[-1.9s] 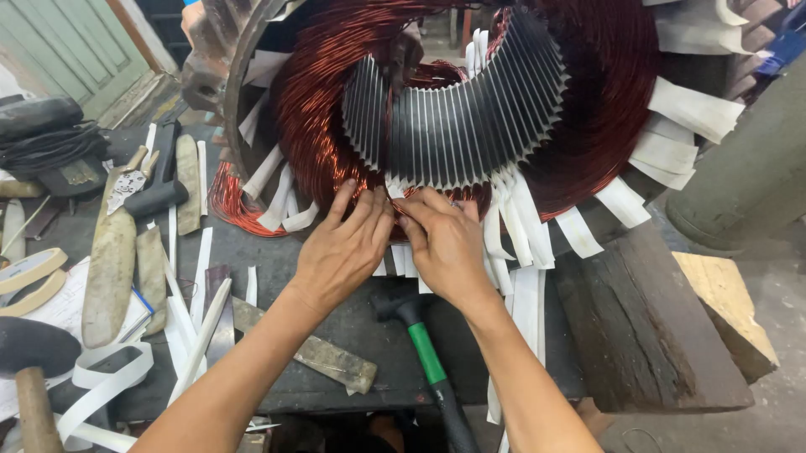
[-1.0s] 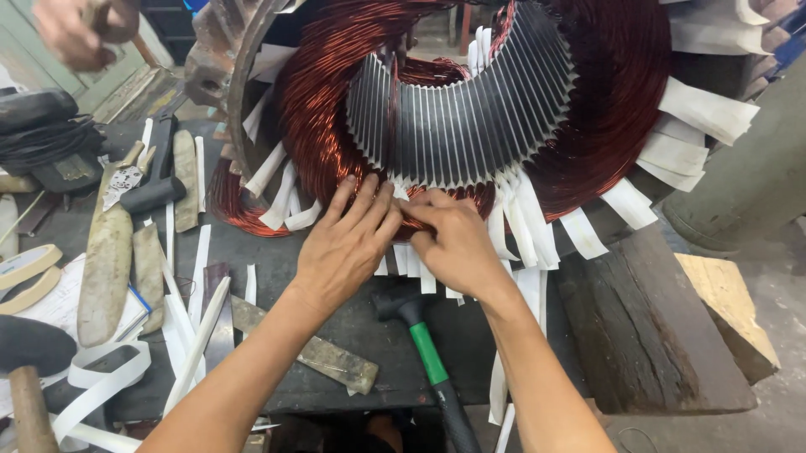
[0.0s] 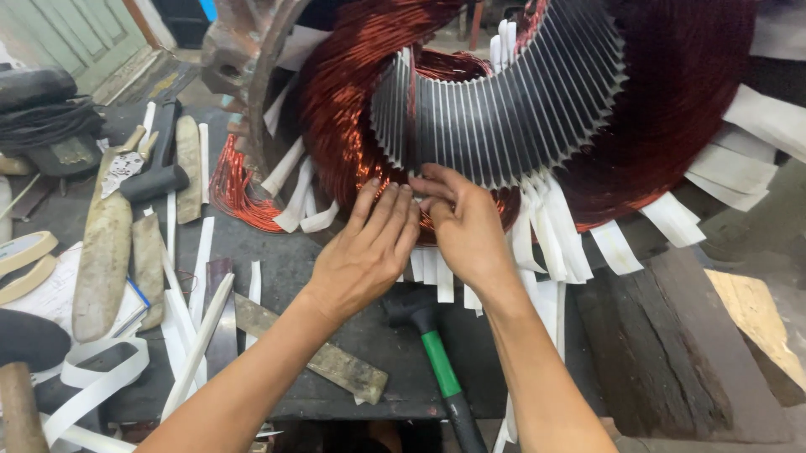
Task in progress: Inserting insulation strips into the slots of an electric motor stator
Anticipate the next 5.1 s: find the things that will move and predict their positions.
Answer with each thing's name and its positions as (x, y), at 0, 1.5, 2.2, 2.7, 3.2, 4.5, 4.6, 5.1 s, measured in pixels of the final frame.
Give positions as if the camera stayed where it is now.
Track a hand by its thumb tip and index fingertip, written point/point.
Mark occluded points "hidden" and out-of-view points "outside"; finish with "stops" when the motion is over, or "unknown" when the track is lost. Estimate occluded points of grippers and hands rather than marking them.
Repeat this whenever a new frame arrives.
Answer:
left hand: (406, 230)/(417, 206) (413, 227)/(419, 205) (417, 231)/(421, 203) (421, 231)/(423, 210) (416, 224)/(418, 208) (389, 278)/(416, 204) (378, 278)/(418, 202) (405, 257)/(422, 202)
right hand: (437, 204)/(417, 166) (454, 186)/(438, 168) (444, 192)/(420, 167) (446, 185)/(420, 161) (470, 296)/(454, 277) (417, 265)/(425, 199) (408, 266)/(426, 201) (408, 243)/(440, 227)

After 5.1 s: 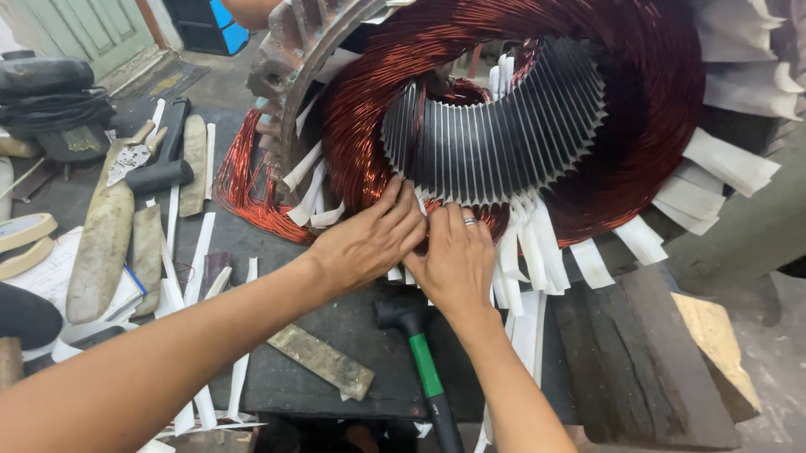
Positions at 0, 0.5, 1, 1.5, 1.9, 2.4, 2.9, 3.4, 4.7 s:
left hand: (400, 258)/(420, 207) (387, 251)/(420, 209) stops

